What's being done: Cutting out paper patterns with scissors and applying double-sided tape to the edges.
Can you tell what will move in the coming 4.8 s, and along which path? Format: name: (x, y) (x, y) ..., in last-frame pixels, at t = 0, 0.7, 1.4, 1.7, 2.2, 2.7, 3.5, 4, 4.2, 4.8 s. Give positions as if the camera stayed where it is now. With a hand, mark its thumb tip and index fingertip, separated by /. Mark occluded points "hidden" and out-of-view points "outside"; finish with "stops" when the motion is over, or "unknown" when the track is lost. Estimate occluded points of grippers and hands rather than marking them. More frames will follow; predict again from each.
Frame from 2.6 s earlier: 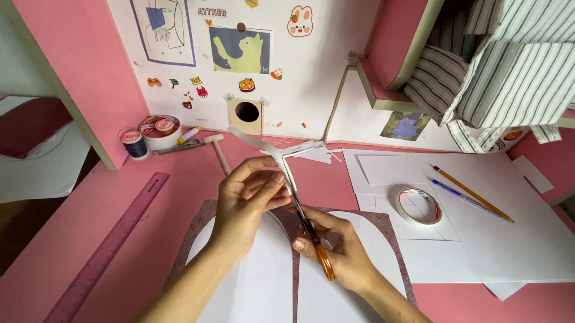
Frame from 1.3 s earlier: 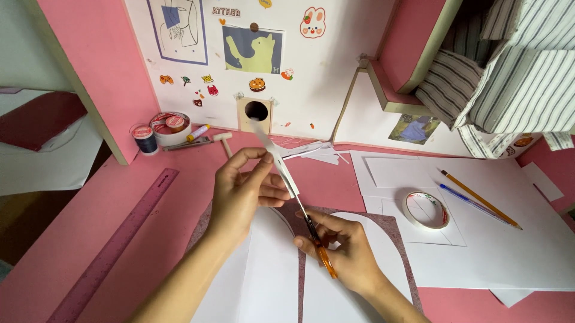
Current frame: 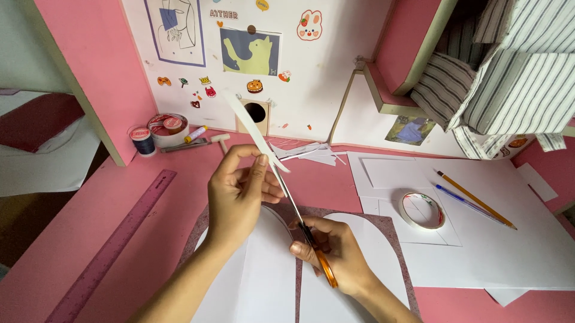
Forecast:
orange-handled scissors: (308, 236) (315, 231) (317, 233) (318, 232) (314, 229) (320, 221) (314, 230) (312, 232) (330, 224) (323, 233)
narrow white tape strip: (265, 154) (276, 162) (297, 181) (297, 181) (295, 177) (304, 172) (285, 177) (268, 164) (257, 161) (289, 184)
narrow white tape strip: (267, 148) (278, 156) (300, 178) (300, 177) (297, 169) (307, 159) (287, 171) (257, 146) (249, 144) (289, 172)
left hand: (265, 157)/(266, 161) (275, 164)/(276, 169) (297, 182)/(296, 190) (297, 182)/(297, 190) (296, 182)/(296, 189) (291, 184)/(292, 188) (273, 164)/(273, 163) (252, 151)/(252, 156) (242, 147)/(244, 150) (281, 172)/(280, 177)
right hand: (291, 245)/(288, 227) (299, 240)/(300, 238) (299, 236)/(302, 233) (300, 234)/(301, 234) (299, 232)/(299, 236) (307, 228)/(310, 233) (301, 233)/(309, 239) (292, 240)/(305, 245) (315, 237)/(321, 241) (304, 243)/(303, 238)

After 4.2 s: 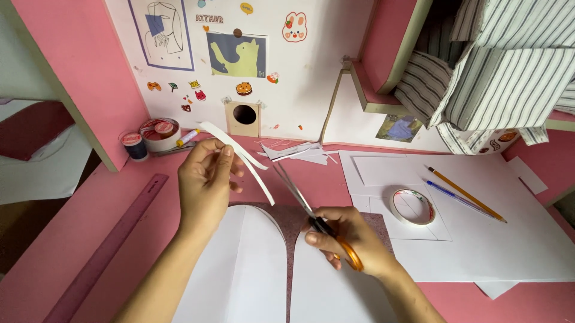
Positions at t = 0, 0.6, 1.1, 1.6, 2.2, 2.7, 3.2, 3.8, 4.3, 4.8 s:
orange-handled scissors: (319, 223) (312, 232) (310, 230) (307, 229) (306, 229) (303, 228) (305, 222) (300, 225) (299, 231) (301, 234)
narrow white tape strip: (245, 163) (277, 185) (288, 189) (284, 190) (289, 193) (284, 191) (290, 191) (280, 198) (279, 200) (279, 206)
narrow white tape strip: (237, 147) (276, 173) (283, 176) (283, 179) (288, 182) (284, 182) (291, 176) (281, 185) (278, 186) (281, 190)
left hand: (229, 150)/(232, 152) (269, 173)/(268, 178) (279, 181)/(279, 187) (279, 182)/(279, 187) (285, 190)/(286, 197) (282, 189)/(283, 195) (276, 184)/(287, 189) (258, 166)/(261, 164) (255, 166)/(257, 167) (268, 177)/(269, 179)
right hand: (304, 237)/(311, 240) (292, 243)/(293, 237) (289, 241)/(294, 234) (287, 242)/(298, 239) (286, 237)/(288, 229) (284, 237)/(286, 229) (287, 232)/(292, 224) (280, 239)/(299, 237) (278, 243)/(294, 240) (279, 242)/(286, 237)

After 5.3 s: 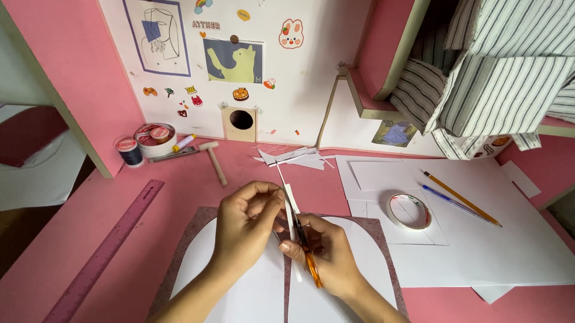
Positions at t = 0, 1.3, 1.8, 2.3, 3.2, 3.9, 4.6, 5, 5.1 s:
orange-handled scissors: (300, 233) (304, 236) (344, 203) (353, 198) (359, 190) stops
narrow white tape strip: (291, 230) (296, 235) (276, 203) (277, 190) (300, 200) (307, 259) (309, 208) (259, 226) (287, 248)
narrow white tape strip: (293, 200) (297, 203) (274, 175) (278, 178) (291, 171) (339, 241) (378, 222) (431, 298) outside
left hand: (283, 195)/(284, 200) (281, 192)/(282, 198) (253, 171)/(255, 174) (254, 175)/(245, 166) (255, 187)/(269, 180) (262, 240)/(300, 220) (225, 224)/(266, 162) outside/(258, 235) outside/(279, 270)
right hand: (280, 245)/(282, 231) (286, 249)/(287, 242) (319, 209)/(332, 194) (360, 221)/(361, 190) (342, 195)/(328, 195) (352, 219)/(334, 210) (422, 225)/(413, 220) outside/(432, 304) outside

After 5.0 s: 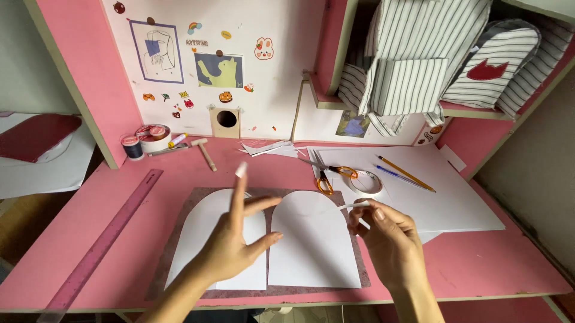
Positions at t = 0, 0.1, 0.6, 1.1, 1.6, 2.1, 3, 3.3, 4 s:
narrow white tape strip: (242, 170) (261, 183) (260, 191) (290, 211) (290, 209) (286, 208) (283, 211) (282, 213) (276, 209)
narrow white tape strip: (353, 205) (339, 223) (339, 253) (340, 257) (334, 251) (327, 248) (315, 275) (317, 282) (316, 285)
left hand: (279, 236)/(241, 173) (284, 243)/(255, 192) (278, 259)/(257, 207) (293, 289)/(286, 226) (300, 282)/(285, 214) (288, 275)/(272, 202) (272, 277)/(289, 209) (276, 281)/(294, 213) (279, 283)/(293, 217)
right hand: (378, 213)/(355, 210) (381, 223)/(355, 223) (369, 244)/(368, 246) (373, 238)/(376, 237) (364, 229)/(367, 228) (361, 229)/(363, 228) (352, 270)/(354, 282) (353, 277)/(360, 288) (353, 282)/(367, 294)

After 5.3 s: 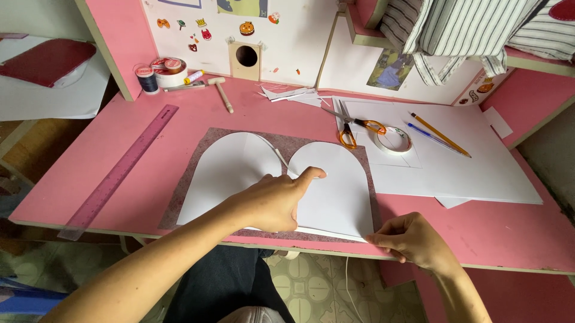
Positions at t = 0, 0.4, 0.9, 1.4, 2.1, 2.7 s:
narrow white tape strip: (281, 159) (277, 163) (275, 162) (271, 161) (268, 158) (255, 165)
narrow white tape strip: (330, 234) (330, 234) (331, 233) (329, 233) (320, 232) (315, 232)
left hand: (285, 218)/(321, 180) (285, 219)/(319, 181) (285, 220)/(317, 183) (287, 220)/(313, 185) (285, 221)/(312, 183) (293, 227)/(306, 181)
right hand: (366, 238)/(382, 253) (367, 239)/(382, 252) (368, 239)/(380, 252) (368, 241)/(379, 248) (341, 259)/(365, 225) (305, 270)/(340, 227)

